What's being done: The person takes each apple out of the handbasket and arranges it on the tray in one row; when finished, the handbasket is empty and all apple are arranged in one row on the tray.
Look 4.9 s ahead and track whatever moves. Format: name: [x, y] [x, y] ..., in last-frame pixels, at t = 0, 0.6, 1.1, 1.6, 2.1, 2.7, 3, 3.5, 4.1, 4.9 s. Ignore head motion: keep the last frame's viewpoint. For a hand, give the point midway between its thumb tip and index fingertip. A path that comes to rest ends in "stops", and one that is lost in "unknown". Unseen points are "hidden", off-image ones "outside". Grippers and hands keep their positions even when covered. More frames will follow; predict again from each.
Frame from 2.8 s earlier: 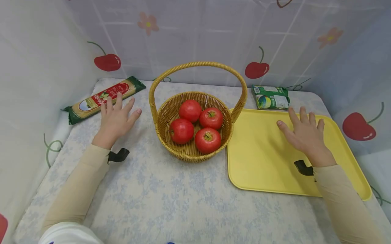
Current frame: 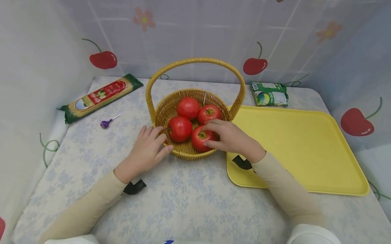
red apple: [203, 139] [198, 138] [198, 138] [199, 138] [200, 137] [218, 126] [236, 120] [264, 113] [256, 114] [244, 121]
right hand: [203, 139] [194, 143] [195, 143] [195, 143] [196, 142] [217, 129] [236, 123] [265, 114] [258, 112] [244, 119]

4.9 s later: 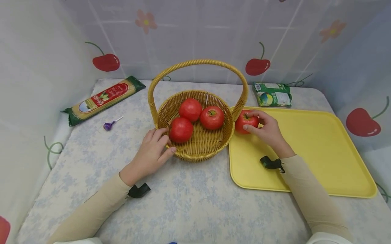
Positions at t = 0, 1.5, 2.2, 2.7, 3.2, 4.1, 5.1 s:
right hand: [247, 120] [245, 122] [247, 121] [251, 118] [254, 116] [253, 110] [184, 124]

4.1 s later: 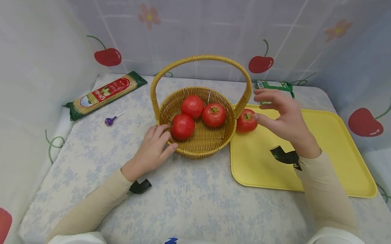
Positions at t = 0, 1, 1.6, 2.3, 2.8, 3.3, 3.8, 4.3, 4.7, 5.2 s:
red apple: [183, 127] [183, 127] [183, 127] [182, 128] [183, 128] [183, 128] [183, 128] [184, 125] [189, 121] [205, 121]
right hand: [257, 108] [186, 121] [174, 122] [176, 128] [177, 130] [178, 132] [177, 131] [178, 127] [184, 124] [201, 125]

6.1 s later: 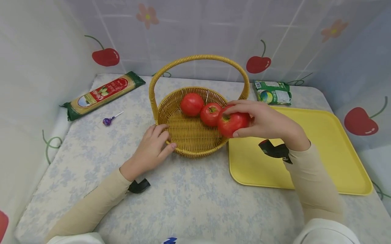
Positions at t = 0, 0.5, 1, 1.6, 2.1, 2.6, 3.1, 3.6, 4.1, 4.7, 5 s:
red apple: [234, 122] [255, 121] [271, 119] [276, 118] [276, 116] [274, 119] [272, 121] stops
right hand: [230, 126] [253, 125] [268, 122] [276, 115] [278, 113] [276, 114] [273, 116] [272, 118] [273, 119] [271, 120] [271, 121]

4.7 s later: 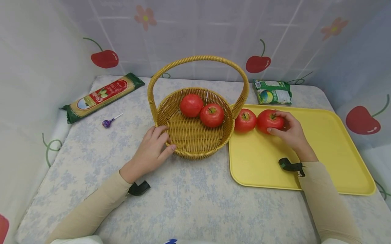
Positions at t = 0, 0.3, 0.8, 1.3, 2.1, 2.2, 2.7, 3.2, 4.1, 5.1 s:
right hand: [272, 120] [271, 121] [271, 122] [272, 120] [286, 112] [289, 110] [284, 111] [254, 120] [209, 112] [206, 120]

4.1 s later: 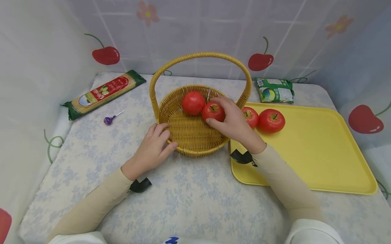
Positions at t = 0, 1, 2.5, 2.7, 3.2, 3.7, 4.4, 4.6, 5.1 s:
red apple: [213, 113] [209, 119] [205, 128] [205, 128] [205, 128] [205, 128] [207, 125] [210, 124] [226, 124]
right hand: [211, 110] [207, 118] [203, 132] [203, 133] [203, 133] [203, 133] [204, 130] [207, 129] [224, 130]

